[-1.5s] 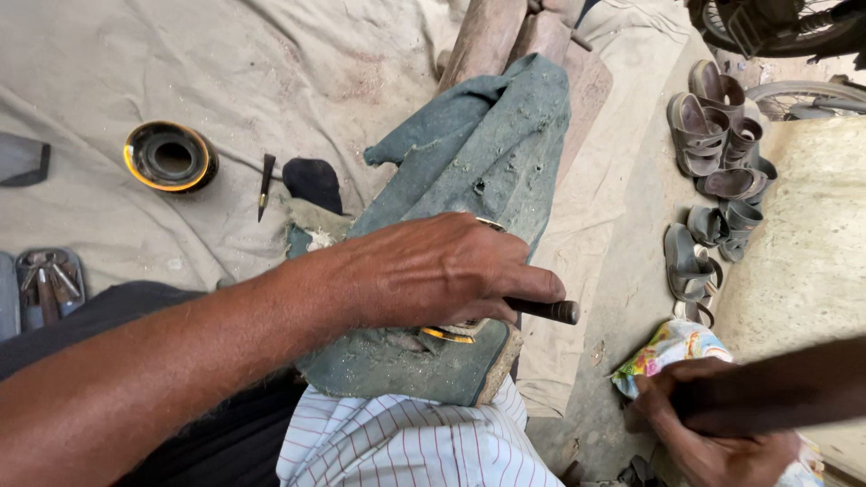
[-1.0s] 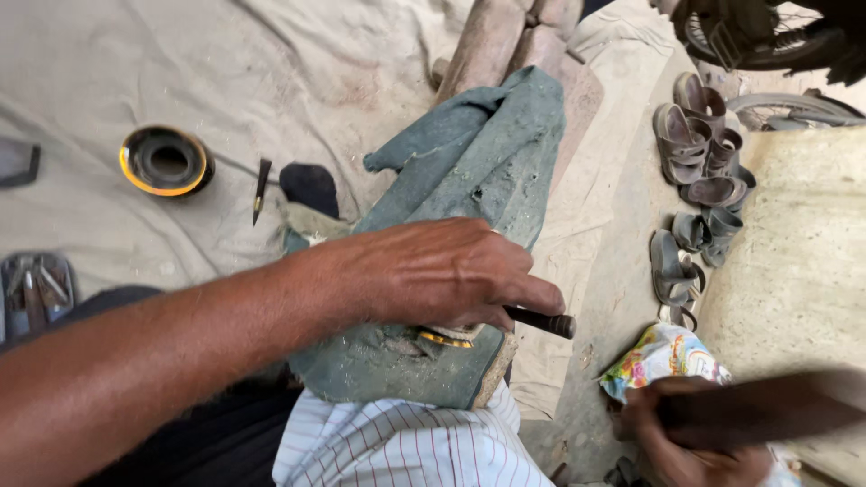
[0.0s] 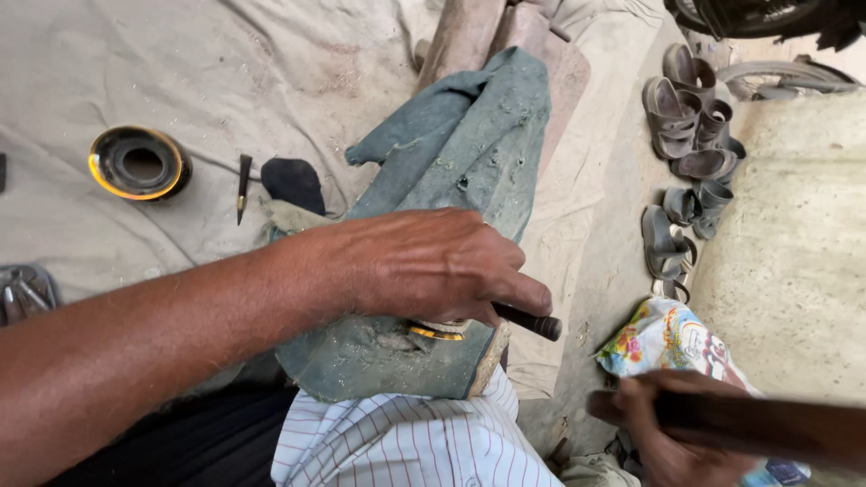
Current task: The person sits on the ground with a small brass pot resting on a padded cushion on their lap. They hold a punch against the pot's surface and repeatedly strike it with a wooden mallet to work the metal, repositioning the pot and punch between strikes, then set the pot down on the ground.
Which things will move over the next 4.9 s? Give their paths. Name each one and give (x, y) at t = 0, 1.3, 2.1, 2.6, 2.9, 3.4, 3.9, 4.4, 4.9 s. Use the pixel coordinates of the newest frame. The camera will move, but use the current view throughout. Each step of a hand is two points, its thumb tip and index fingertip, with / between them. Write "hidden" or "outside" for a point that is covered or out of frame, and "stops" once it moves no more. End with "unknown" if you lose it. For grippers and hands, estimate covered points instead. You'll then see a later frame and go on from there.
wooden mallet stick: (751, 423) (728, 446) (627, 393) (601, 344) (569, 309) (674, 235) (564, 171) (539, 188) (528, 139)
dark metal punch: (522, 319) (524, 331) (524, 334) (614, 254) (475, 193) (415, 222) stops
left hand: (497, 335)/(537, 315) (498, 331)/(526, 325) (499, 330)/(532, 331) (570, 254)/(616, 234) (480, 230)/(489, 175) (438, 257)/(422, 215) (434, 256)/(417, 204) (438, 258)/(422, 215) (437, 255)/(420, 212)
right hand: (615, 385)/(636, 388) (596, 391)/(616, 388) (583, 383)/(606, 375) (538, 357)/(550, 358) (537, 339)/(546, 307) (587, 281)/(605, 251) (644, 202)/(642, 163) (633, 216)/(607, 167) (628, 200)/(616, 139)

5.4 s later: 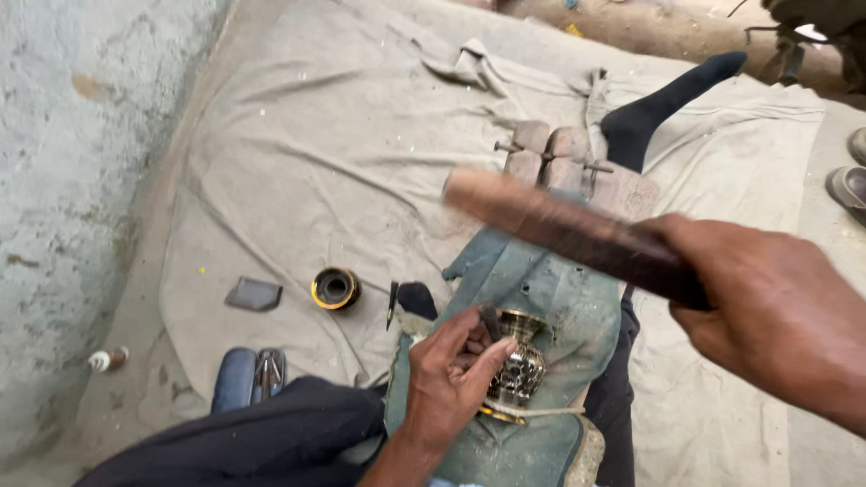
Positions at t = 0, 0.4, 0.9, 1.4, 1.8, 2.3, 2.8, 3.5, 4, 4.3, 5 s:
wooden mallet stick: (579, 235) (573, 275) (586, 230) (586, 235) (567, 235) (724, 219) (559, 246) (789, 240) (757, 316) (714, 370) (682, 426)
dark metal punch: (492, 327) (495, 335) (499, 335) (498, 337) (494, 336) (493, 341) (493, 338) (494, 343) (558, 360) (567, 380) (571, 392)
left hand: (510, 345)/(492, 312) (515, 358)/(495, 323) (519, 358)/(497, 323) (516, 357)/(498, 335) (516, 358)/(495, 329) (514, 356)/(492, 329) (513, 357)/(496, 334) (511, 359)/(493, 336) (552, 391)/(560, 343) (557, 405)/(578, 365) (557, 416)/(586, 379)
right hand: (699, 307)/(657, 261) (715, 309)/(666, 256) (701, 288)/(675, 225) (742, 310)/(679, 260) (684, 280)/(653, 227) (698, 281)/(671, 243) (681, 290)/(652, 245) (708, 275)/(712, 256) (718, 404)/(738, 363) (673, 467)/(686, 437) (718, 461)/(719, 427)

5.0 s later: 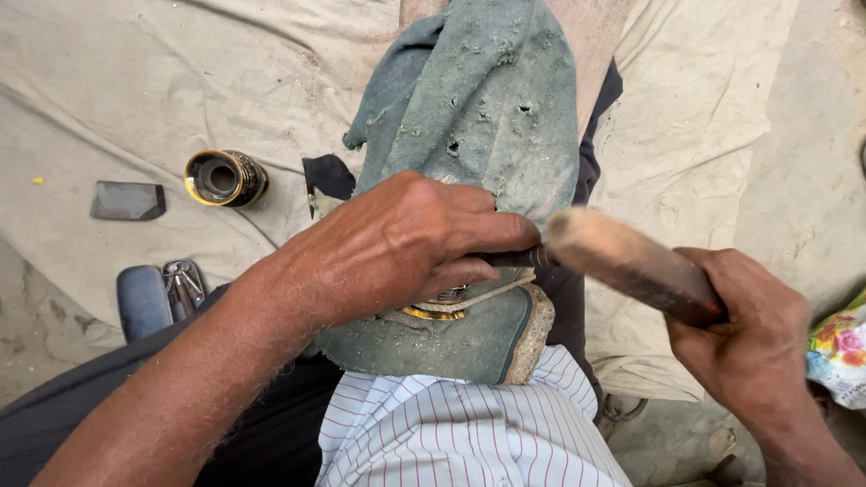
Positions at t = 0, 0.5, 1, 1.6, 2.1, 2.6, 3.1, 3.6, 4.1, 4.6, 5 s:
wooden mallet stick: (636, 266) (793, 236) (767, 200) (737, 179) (646, 200) (811, 168) (856, 206) outside (811, 129) outside (564, 75)
dark metal punch: (511, 257) (514, 247) (511, 235) (516, 220) (511, 218) (511, 218) (509, 214) (506, 218) (450, 205) (421, 216) (430, 211)
left hand: (496, 287)/(530, 240) (497, 279)/(520, 233) (496, 265)/(523, 218) (505, 256)/(529, 203) (500, 254)/(521, 202) (500, 253)/(520, 200) (499, 253)/(517, 194) (496, 255)/(516, 196) (470, 242)/(464, 188) (450, 236)/(425, 198) (456, 234)/(426, 201)
right hand: (668, 295)/(675, 262) (671, 284)/(682, 265) (687, 264)/(705, 245) (703, 243)/(720, 215) (684, 239)/(697, 209) (710, 245)/(718, 204) (715, 229)/(740, 205) (728, 224)/(746, 195) (711, 224)/(722, 192) (736, 117)/(729, 56) (742, 101)/(716, 49)

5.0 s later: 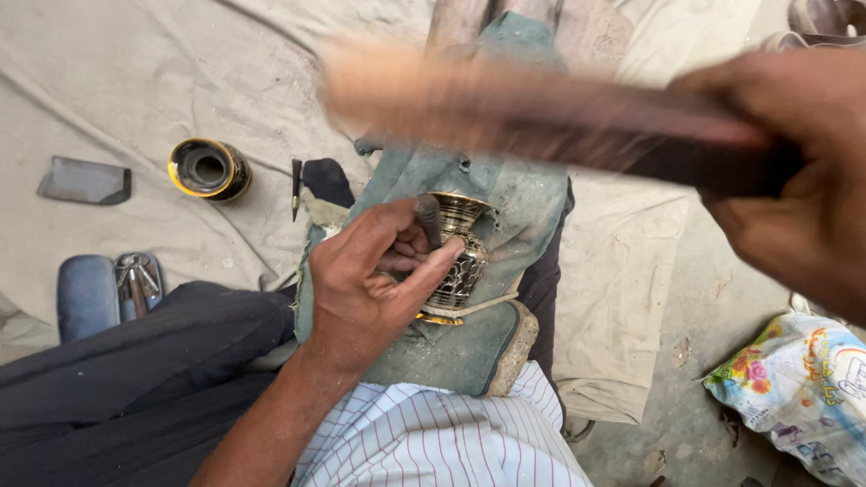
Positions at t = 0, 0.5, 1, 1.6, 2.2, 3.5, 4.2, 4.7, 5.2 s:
wooden mallet stick: (562, 122) (807, 140) (781, 216) (773, 272) (655, 215) (561, 210) (517, 220) (564, 219) (660, 247)
dark metal punch: (432, 226) (487, 228) (498, 250) (511, 254) (481, 239) (397, 241) (384, 249) (393, 235) (480, 240)
engraved black brass pot: (456, 266) (456, 266) (456, 266) (456, 266) (456, 266) (456, 266) (455, 264) (456, 313) (456, 313)
left hand: (453, 250)/(430, 216) (485, 265)/(491, 203) (485, 280)/(514, 231) (495, 284)/(524, 241) (474, 277)/(489, 215) (410, 263)/(404, 220) (388, 267)/(378, 227) (414, 262)/(409, 221) (477, 277)/(487, 236)
right hand: (701, 162)/(685, 119) (700, 223)/(725, 197) (685, 293)/(689, 259) (666, 286)/(680, 271) (682, 269)/(703, 242) (523, 314)/(528, 282) (478, 323)/(484, 285) (506, 317)/(510, 277) (584, 347)/(604, 311)

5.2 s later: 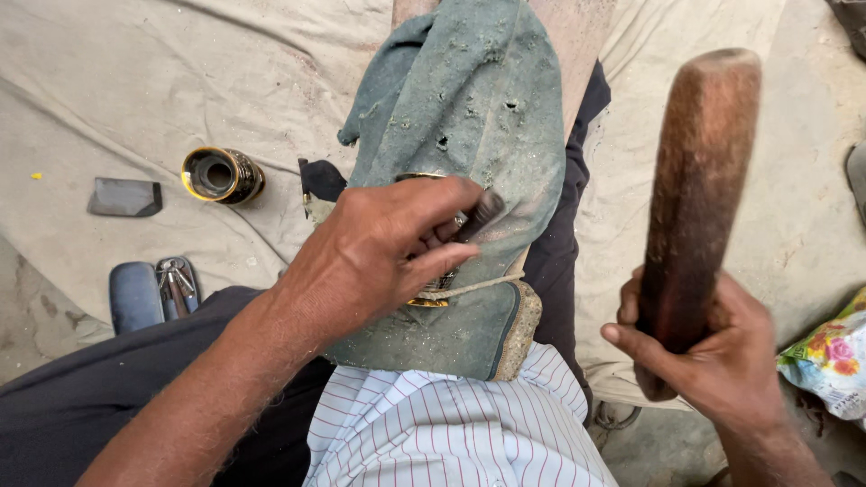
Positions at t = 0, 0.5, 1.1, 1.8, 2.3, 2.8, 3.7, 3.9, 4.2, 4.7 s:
wooden mallet stick: (694, 210) (635, 258) (649, 289) (662, 322) (769, 355) (680, 352) (650, 361) (787, 415) (793, 446) (631, 369)
dark metal punch: (475, 218) (500, 241) (513, 255) (522, 265) (527, 276) (530, 287) (531, 301) (532, 305) stops
left hand: (476, 257)/(482, 213) (481, 273)/(504, 225) (492, 283)/(522, 239) (493, 289)/(534, 247) (491, 300)/(535, 261) (496, 304)/(549, 273) (490, 314)/(549, 292) (489, 313)/(546, 294) (490, 312)/(548, 295) (496, 307)/(546, 297)
right hand: (612, 327)/(633, 287) (618, 343)/(645, 305) (622, 357)/(652, 336) (615, 369)/(641, 358) (620, 376)/(641, 360) (617, 384)/(651, 370) (609, 396)/(637, 382) (619, 393)/(652, 377) (656, 399)/(692, 388) (604, 398)/(632, 385)

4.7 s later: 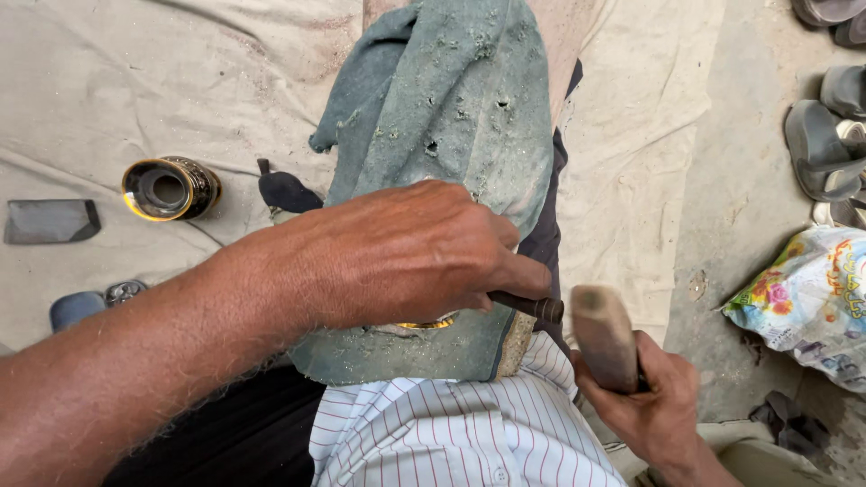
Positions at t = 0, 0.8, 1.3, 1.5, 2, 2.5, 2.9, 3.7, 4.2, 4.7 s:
wooden mallet stick: (605, 338) (738, 384) (667, 292) (697, 264) (699, 337) (695, 343) (692, 266) (693, 248) (519, 202) (531, 198)
dark metal punch: (524, 304) (528, 306) (542, 286) (502, 269) (495, 272) (493, 292) (494, 256) (492, 262) (363, 237) (333, 230)
engraved black brass pot: (428, 322) (428, 322) (428, 322) (428, 322) (428, 322) (428, 322) (428, 322) (428, 322) (428, 322) (400, 241)
left hand: (486, 306)/(534, 291) (484, 298)/(536, 287) (502, 304)/(558, 273) (470, 300)/(515, 256) (467, 301)/(505, 258) (457, 306)/(493, 281) (476, 286)/(505, 242) (459, 292)/(489, 253) (371, 257)/(364, 220) (341, 254)/(323, 216)
right hand: (582, 367)/(606, 353) (584, 360)/(611, 346) (574, 334)/(592, 316) (588, 325)/(608, 297) (592, 335)/(619, 315) (563, 357)/(586, 335) (610, 319)/(644, 292) (607, 294)/(621, 279) (493, 311)/(495, 258) (473, 315)/(473, 243)

